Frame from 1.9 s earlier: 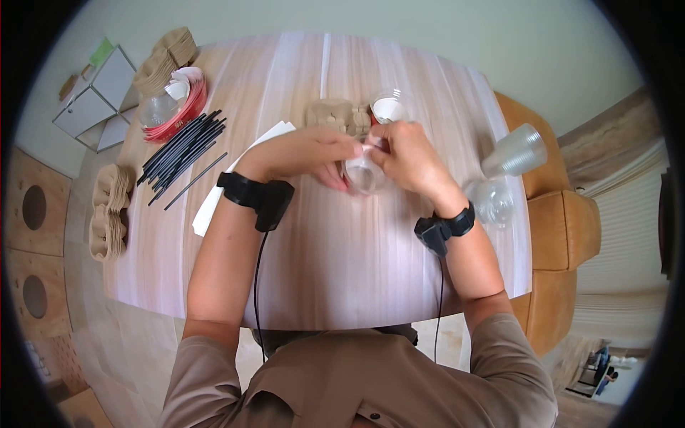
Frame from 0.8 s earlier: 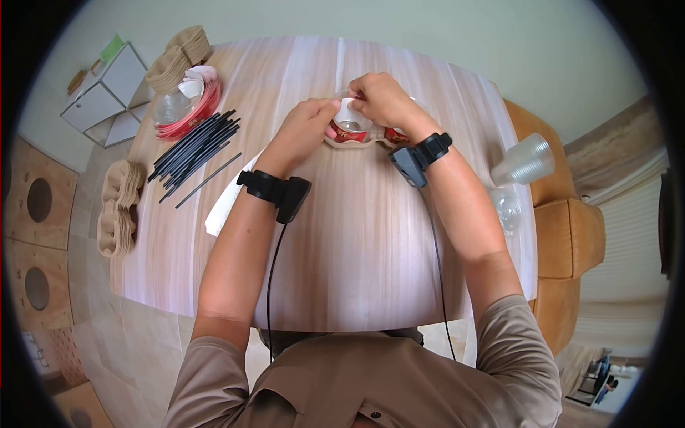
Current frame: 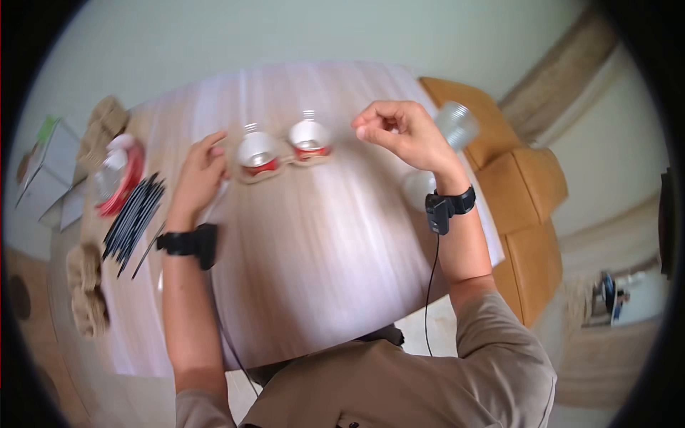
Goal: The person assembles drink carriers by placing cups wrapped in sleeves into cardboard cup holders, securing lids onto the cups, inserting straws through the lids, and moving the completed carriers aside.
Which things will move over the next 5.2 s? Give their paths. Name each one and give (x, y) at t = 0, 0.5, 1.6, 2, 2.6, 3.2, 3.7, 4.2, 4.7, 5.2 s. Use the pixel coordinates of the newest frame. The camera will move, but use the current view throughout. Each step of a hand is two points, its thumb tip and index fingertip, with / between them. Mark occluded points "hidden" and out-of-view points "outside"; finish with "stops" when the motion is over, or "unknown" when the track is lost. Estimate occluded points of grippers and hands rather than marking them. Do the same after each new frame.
clear dome lid: (420, 188) (435, 185) (416, 174) (418, 170) (414, 170) (415, 144) (306, 138) (301, 136) stops
left hand: (224, 156)/(226, 134) (239, 167)/(239, 143) (238, 170)/(242, 142) (238, 170)/(242, 142) (238, 170)/(241, 142) (238, 172)/(245, 146) (244, 145)/(238, 124) (274, 165)/(250, 126) stops
right hand: (363, 129)/(363, 128) (426, 213)/(433, 160) (410, 198)/(412, 140) (408, 193)/(415, 140) (400, 193)/(408, 145) (413, 143)/(410, 126) (315, 141)/(307, 120) (302, 159)/(297, 128) (297, 156)/(287, 120) (297, 154)/(285, 120)

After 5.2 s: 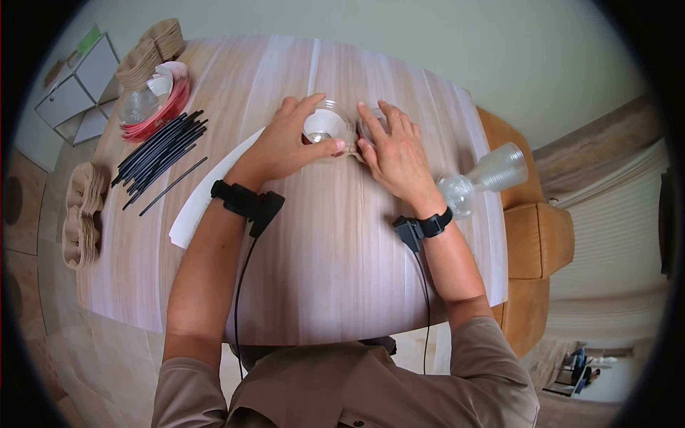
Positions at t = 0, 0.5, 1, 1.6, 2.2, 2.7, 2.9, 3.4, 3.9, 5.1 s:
clear dome lid: (372, 125) (380, 127) (390, 130) stops
clear dome lid: (456, 195) (456, 195) (456, 197) (455, 195) (388, 122) (331, 122) (331, 123) (331, 124) (338, 123) (339, 124)
left hand: (342, 146)/(324, 100) (342, 146)/(325, 99) (339, 146)/(324, 99) (336, 144)/(324, 98) (318, 115)/(308, 92) (314, 120)/(313, 108) (314, 119)/(315, 108) (316, 118)/(315, 110) (320, 116)/(326, 115) (348, 147)/(328, 100)
right hand: (362, 143)/(363, 105) (366, 150)/(378, 106) (443, 192)/(460, 158) (445, 204)/(451, 176) (390, 111)/(393, 86) (329, 113)/(339, 96) (329, 114)/(342, 100) (349, 104)/(348, 105) (357, 104)/(355, 112) (357, 111)/(352, 112)

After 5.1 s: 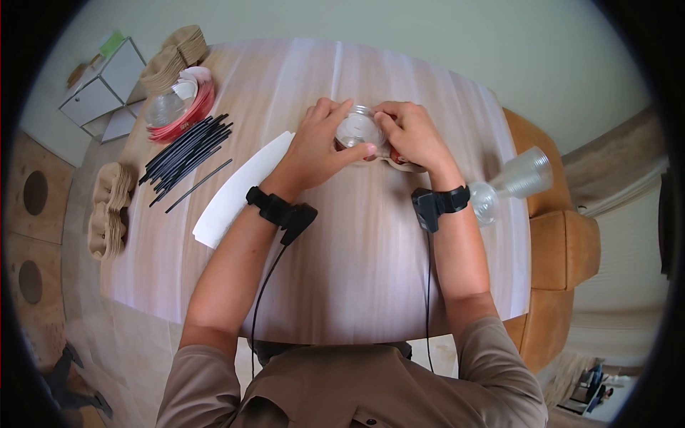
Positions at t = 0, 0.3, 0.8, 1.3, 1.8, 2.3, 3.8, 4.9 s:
black straw: hidden hidden hidden hidden (324, 81) (329, 87) (331, 115) (333, 111)
left hand: (369, 151)/(349, 104) (367, 148)/(343, 104) (216, 172)/(216, 155) (217, 156)/(216, 147) (276, 56)/(285, 57) (294, 60)/(297, 62) (334, 96)/(330, 98) (196, 145)/(193, 136)
right hand: (379, 115)/(374, 116) (385, 112)/(377, 109) (422, 128)/(417, 118) (413, 127)/(405, 121) (406, 128)/(401, 118) (404, 127)/(401, 117) (404, 125)/(400, 114) (404, 129)/(398, 123)

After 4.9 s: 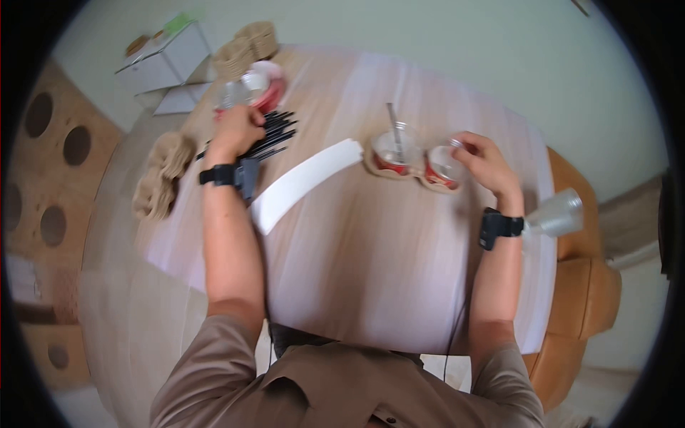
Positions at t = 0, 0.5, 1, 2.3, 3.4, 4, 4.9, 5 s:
black straw: hidden (382, 74) (433, 111) (452, 130) (444, 143) (444, 146) (459, 150) (459, 150)
left hand: (259, 134)/(257, 126) (351, 54)/(357, 53) (430, 104)/(431, 104) (451, 126)/(444, 125) (447, 139)/(436, 141) (449, 143)/(436, 145) (435, 106)/(427, 100) (385, 69)/(386, 71)

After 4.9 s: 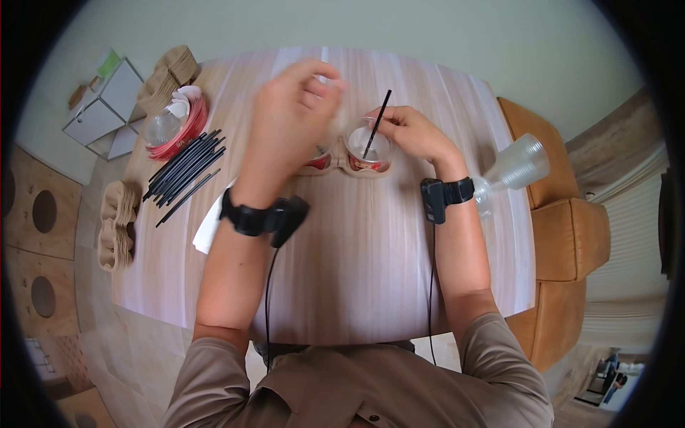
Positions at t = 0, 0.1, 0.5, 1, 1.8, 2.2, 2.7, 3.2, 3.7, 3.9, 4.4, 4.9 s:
clear cup with red sleeve: (318, 158) (318, 158) (318, 158) (318, 158) (394, 98) (430, 71) (443, 66) stops
clear cup with red sleeve: (368, 149) (368, 149) (368, 149) (368, 149) (431, 111) (461, 84) (473, 79) stops
cardboard two-cup carrier: (339, 160) (339, 160) (339, 160) (339, 160) (418, 114) (447, 84) (457, 78) stops
clear dome lid: (368, 139) (368, 139) (368, 139) (368, 139) (435, 104) (465, 78) (476, 73) stops
clear dome lid: (294, 139) (294, 139) (294, 139) (294, 139) (389, 91) (429, 64) (444, 60) stops
black straw: (293, 117) (293, 117) (293, 117) (293, 117) (382, 81) (421, 56) (441, 54) (445, 51) stops
black straw: (377, 124) (377, 124) (377, 124) (383, 128) (439, 99) (470, 74) (479, 68) (485, 64) stops
cardboard two-cup carrier: (113, 225) (113, 225) (113, 225) (113, 225) (113, 225) (113, 225) (113, 225) (113, 225) (113, 225) (111, 221) (109, 219) (309, 136)
left hand: (338, 87)/(332, 83) (275, 66)/(280, 68) (274, 134)/(281, 122) (292, 139)/(296, 125) (364, 90)/(364, 91) (409, 64)/(407, 72) (431, 57)/(425, 66) (440, 123)/(438, 99) (124, 216)/(96, 194) (126, 213)/(106, 191) (120, 210)/(97, 188) (320, 165)/(327, 100)
right hand: (373, 123)/(369, 125) (374, 125)/(367, 123) (404, 120)/(382, 106) (382, 125)/(379, 134) (359, 214)/(364, 215) (363, 213)/(367, 211) (367, 210)/(369, 209) (366, 206)/(368, 209) (367, 203)/(367, 208) (369, 203)/(369, 208) (370, 202)/(369, 207) (391, 186)/(386, 190)

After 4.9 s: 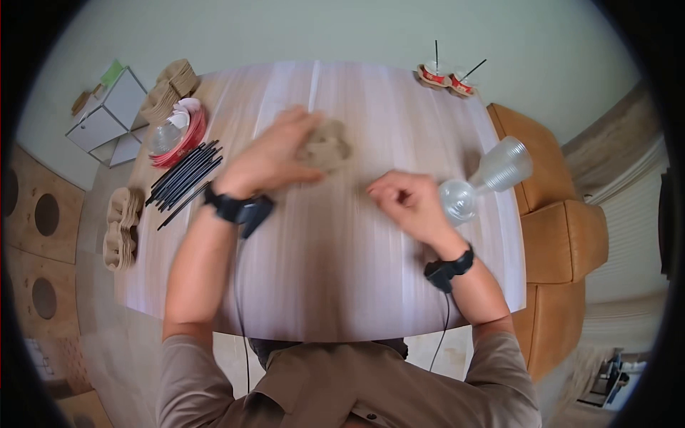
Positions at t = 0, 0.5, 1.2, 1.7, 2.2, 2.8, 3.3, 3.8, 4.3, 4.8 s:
cardboard two-cup carrier: (303, 148) (369, 142) (361, 143) (360, 142) (355, 135) stops
clear plastic cup: (505, 163) (510, 163) (512, 162) (484, 143) (339, 167) (332, 176) (329, 181) stops
red printed paper sleeve with white back: (234, 204) (234, 204) (234, 204) (234, 204) (234, 204) (243, 195) (237, 173) (334, 163) (334, 171) (241, 149)
left hand: (314, 174)/(319, 114) (376, 174)/(388, 127) (335, 168)/(327, 124) (346, 169)/(328, 120) (274, 188)/(259, 150) (268, 189)/(256, 168) (232, 144)/(257, 113) (293, 137)/(299, 133) (283, 145)/(292, 154) (193, 117)/(191, 121)
right hand: (379, 193)/(374, 196) (527, 142)/(527, 137) (533, 150)/(529, 150) (514, 126)/(508, 124) (360, 147)/(365, 153) (355, 157)/(363, 164) (374, 128)/(377, 145) (347, 175)/(344, 175) (366, 176)/(375, 183) (353, 199)/(355, 197)

